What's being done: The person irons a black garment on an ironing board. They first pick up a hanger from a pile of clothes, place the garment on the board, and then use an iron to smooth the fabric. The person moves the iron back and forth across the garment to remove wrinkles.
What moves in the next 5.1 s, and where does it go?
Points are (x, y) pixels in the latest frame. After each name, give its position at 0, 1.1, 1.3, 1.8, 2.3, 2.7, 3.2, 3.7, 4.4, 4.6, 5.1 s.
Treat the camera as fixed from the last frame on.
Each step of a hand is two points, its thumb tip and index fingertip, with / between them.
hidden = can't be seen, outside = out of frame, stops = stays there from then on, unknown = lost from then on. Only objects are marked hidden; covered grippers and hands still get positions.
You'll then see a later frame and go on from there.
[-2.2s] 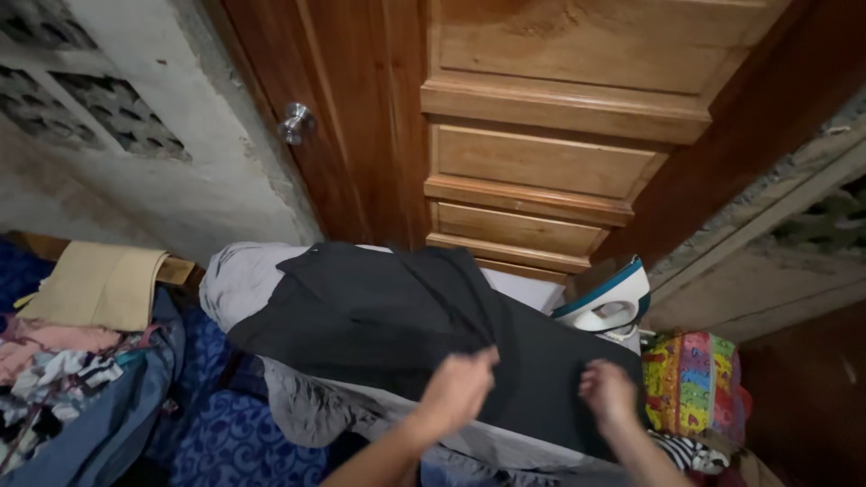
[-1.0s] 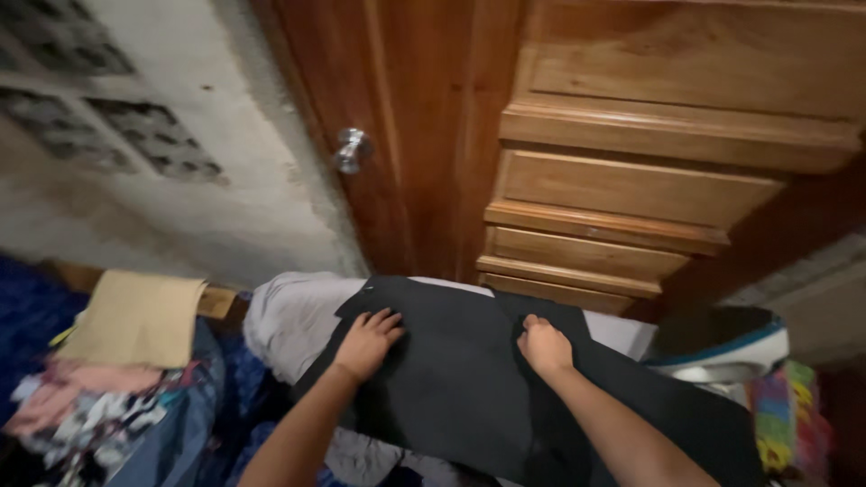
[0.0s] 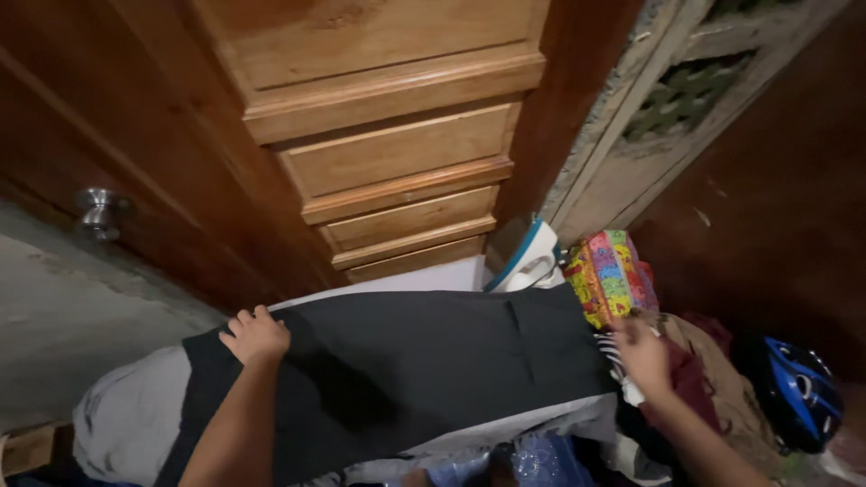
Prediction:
black trousers: (399, 368) (427, 382) (433, 382) (410, 436) (349, 436) (324, 427) outside stops
left hand: (282, 323)/(260, 311) (306, 402)/(272, 395) (286, 426)/(251, 428) (233, 469)/(236, 465) (195, 465)/outside (170, 474)/(195, 452) outside outside outside outside outside
right hand: (615, 329)/(620, 319) (638, 339)/(627, 352) (617, 333)/(611, 348) (633, 334)/(625, 344) (608, 338)/(607, 338) (559, 332)/(572, 314) (369, 374)/(355, 349) (183, 449)/(150, 447) outside outside outside

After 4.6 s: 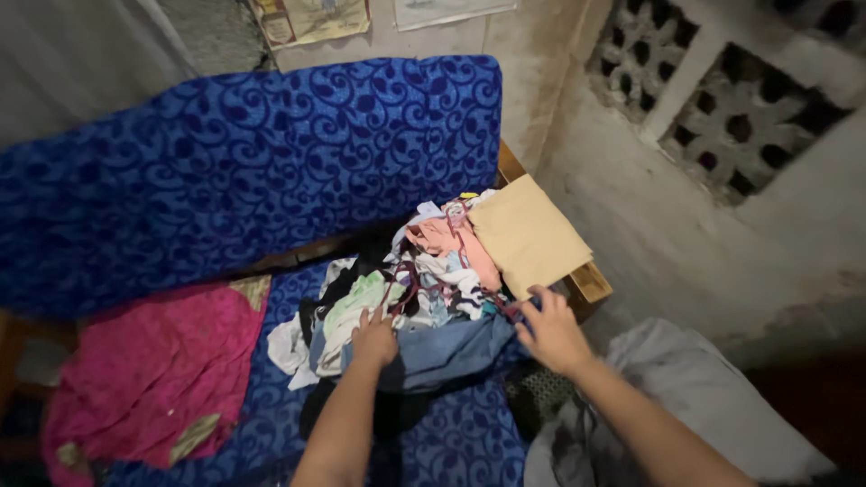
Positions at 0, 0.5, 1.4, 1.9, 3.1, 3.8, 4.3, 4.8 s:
red plastic hanger: (406, 281) (407, 287) (415, 265) (412, 256) outside outside outside outside
left hand: (393, 337)/(391, 317) (394, 321)/(392, 318) (422, 287)/(420, 287) (411, 273)/(407, 272) outside/(829, 452) outside/(705, 467) outside/(701, 461) (795, 479)/(766, 451)
right hand: (519, 330)/(515, 307) (521, 337)/(517, 316) (648, 419)/(645, 400) (603, 404)/(598, 389) outside outside outside outside

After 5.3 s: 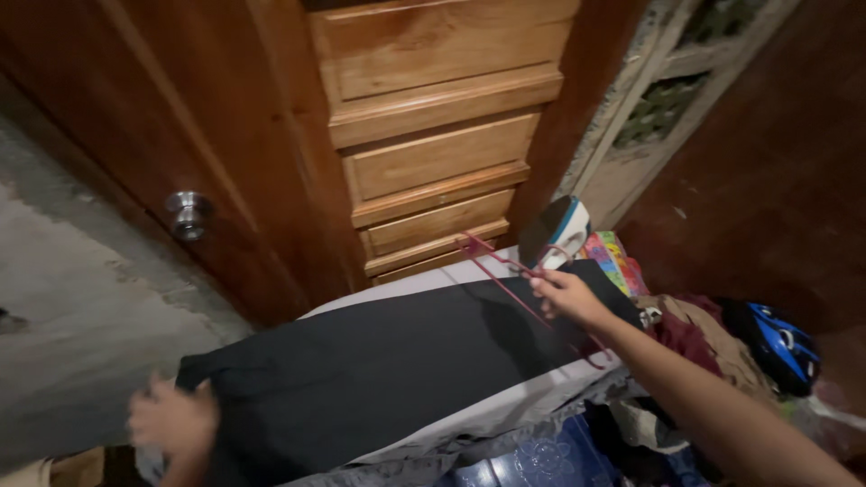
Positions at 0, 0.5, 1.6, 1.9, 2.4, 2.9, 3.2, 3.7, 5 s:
black trousers: (406, 372) (406, 372) (423, 350) (424, 355) (426, 363) (426, 353) (389, 356) (376, 370) (375, 375)
red plastic hanger: (530, 291) (521, 252) (673, 337) (660, 309) (655, 295) (637, 240) (544, 257) (477, 247) (509, 336)
left hand: (205, 382)/(156, 376) (542, 294)/(531, 267) (671, 334)/(667, 329) (667, 341)/(667, 327) (680, 359)/(682, 326) (651, 323)/(624, 273) (559, 298)/(534, 281) (461, 278)/(418, 264) (556, 324)/(525, 272)
right hand: (538, 282)/(529, 280) (554, 273)/(540, 269) (657, 303)/(657, 305) (640, 297)/(637, 296) (636, 303)/(641, 299) (619, 278)/(634, 272) (526, 265)/(528, 251) (431, 215)/(439, 218) (501, 273)/(498, 272)

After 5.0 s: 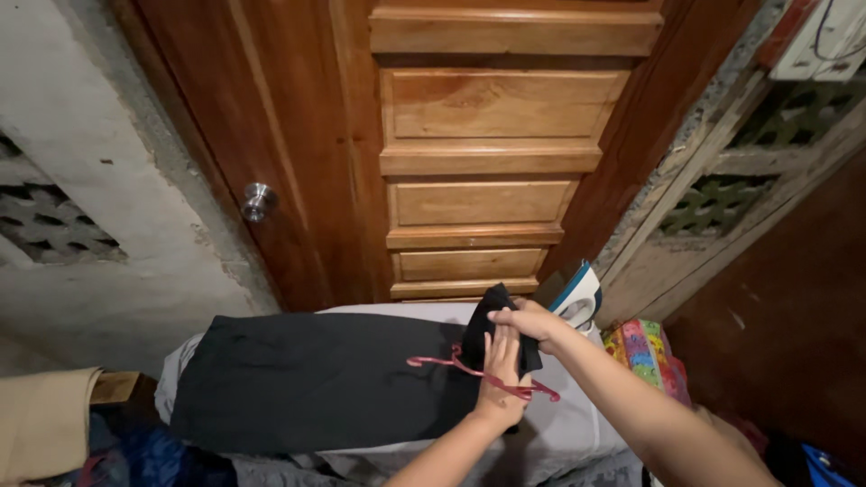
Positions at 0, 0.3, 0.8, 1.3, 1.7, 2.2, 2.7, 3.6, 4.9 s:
black trousers: (359, 379) (371, 374) (377, 372) (391, 373) (434, 357) (434, 363) (352, 348) (344, 271) (404, 258)
red plastic hanger: (480, 375) (487, 389) (468, 395) (457, 352) (398, 334) (319, 322) (284, 218) (321, 71) (368, 3)
left hand: (530, 377)/(510, 319) (536, 402)/(521, 337) (485, 427)/(469, 401) (459, 351)/(463, 359) (397, 333)/(403, 339) (310, 312)/(324, 318) (276, 213)/(296, 226) (295, 53)/(286, 98) outside/(311, 34)
right hand: (491, 315)/(493, 314) (508, 323)/(510, 329) (551, 280)/(546, 288) (549, 270)/(535, 275) (650, 285)/(630, 298) (651, 357)/(631, 361) (545, 385)/(559, 401) (441, 147)/(433, 149) (384, 113)/(370, 99)

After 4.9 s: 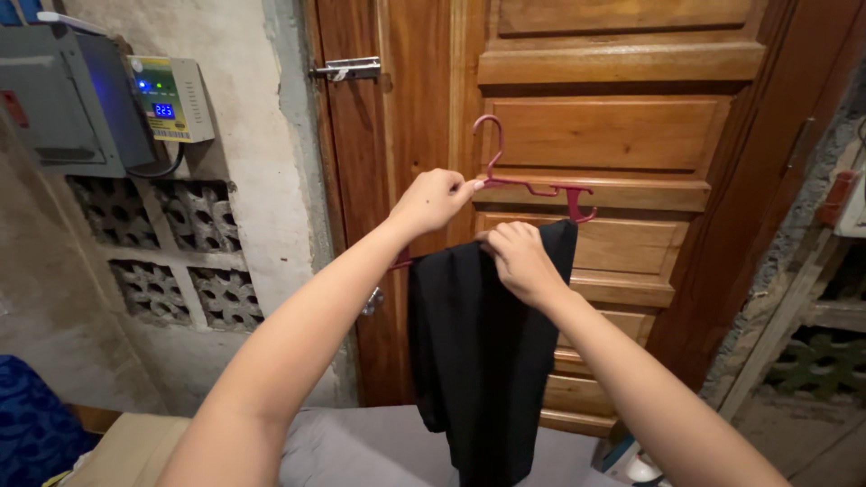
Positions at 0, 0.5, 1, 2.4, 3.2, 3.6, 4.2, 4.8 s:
black trousers: (487, 345) (496, 336) (487, 335) (451, 348) (408, 352) (386, 356) (350, 345) (365, 326)
red plastic hanger: (487, 192) (494, 185) (492, 188) (446, 202) (392, 216) (364, 209) (333, 198) (346, 174)
left hand: (481, 184)/(452, 204) (490, 175)/(464, 196) (488, 179)/(461, 200) (429, 202)/(417, 191) (425, 267)/(405, 259) (431, 255)/(423, 245) (413, 251)/(409, 239) (258, 243)/(247, 249)
right hand: (487, 249)/(480, 240) (447, 265)/(447, 246) (425, 270)/(424, 256) (473, 203)/(483, 211) (416, 213)/(426, 213) (388, 204)/(395, 203) (356, 196)/(361, 202) (372, 169)/(377, 177)

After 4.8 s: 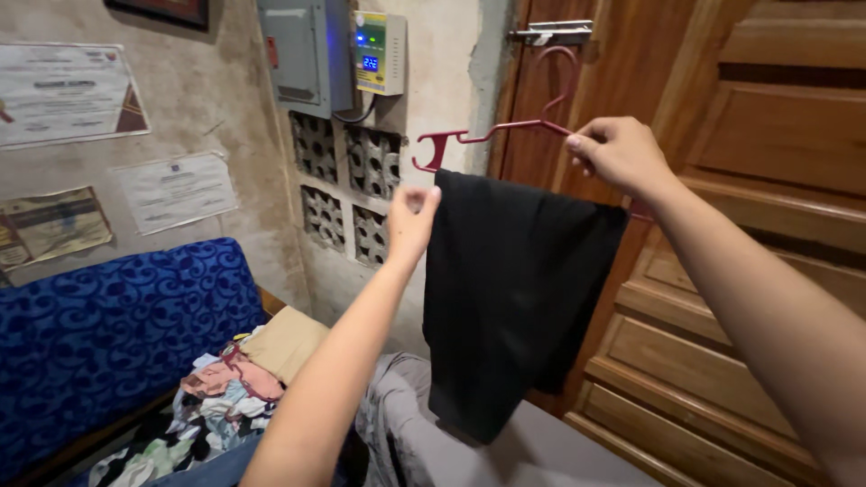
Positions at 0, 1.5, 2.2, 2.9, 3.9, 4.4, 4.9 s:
black trousers: (511, 298) (521, 263) (522, 330) (528, 275) (557, 297) (567, 259) (567, 289)
red plastic hanger: (541, 139) (563, 146) (566, 167) (574, 123) (633, 119) (591, 97) (595, 111)
left hand: (436, 189)/(425, 193) (564, 262)/(561, 236) (542, 227)/(542, 212) (477, 229)/(474, 222) (471, 284)/(489, 306) (502, 333)/(502, 323) (536, 401)/(539, 373)
right hand: (572, 139)/(573, 148) (567, 145)/(569, 151) (567, 152)/(572, 151) (544, 110)/(543, 114) (591, 91)/(589, 99) (574, 60)/(564, 73) (599, 69)/(590, 82)

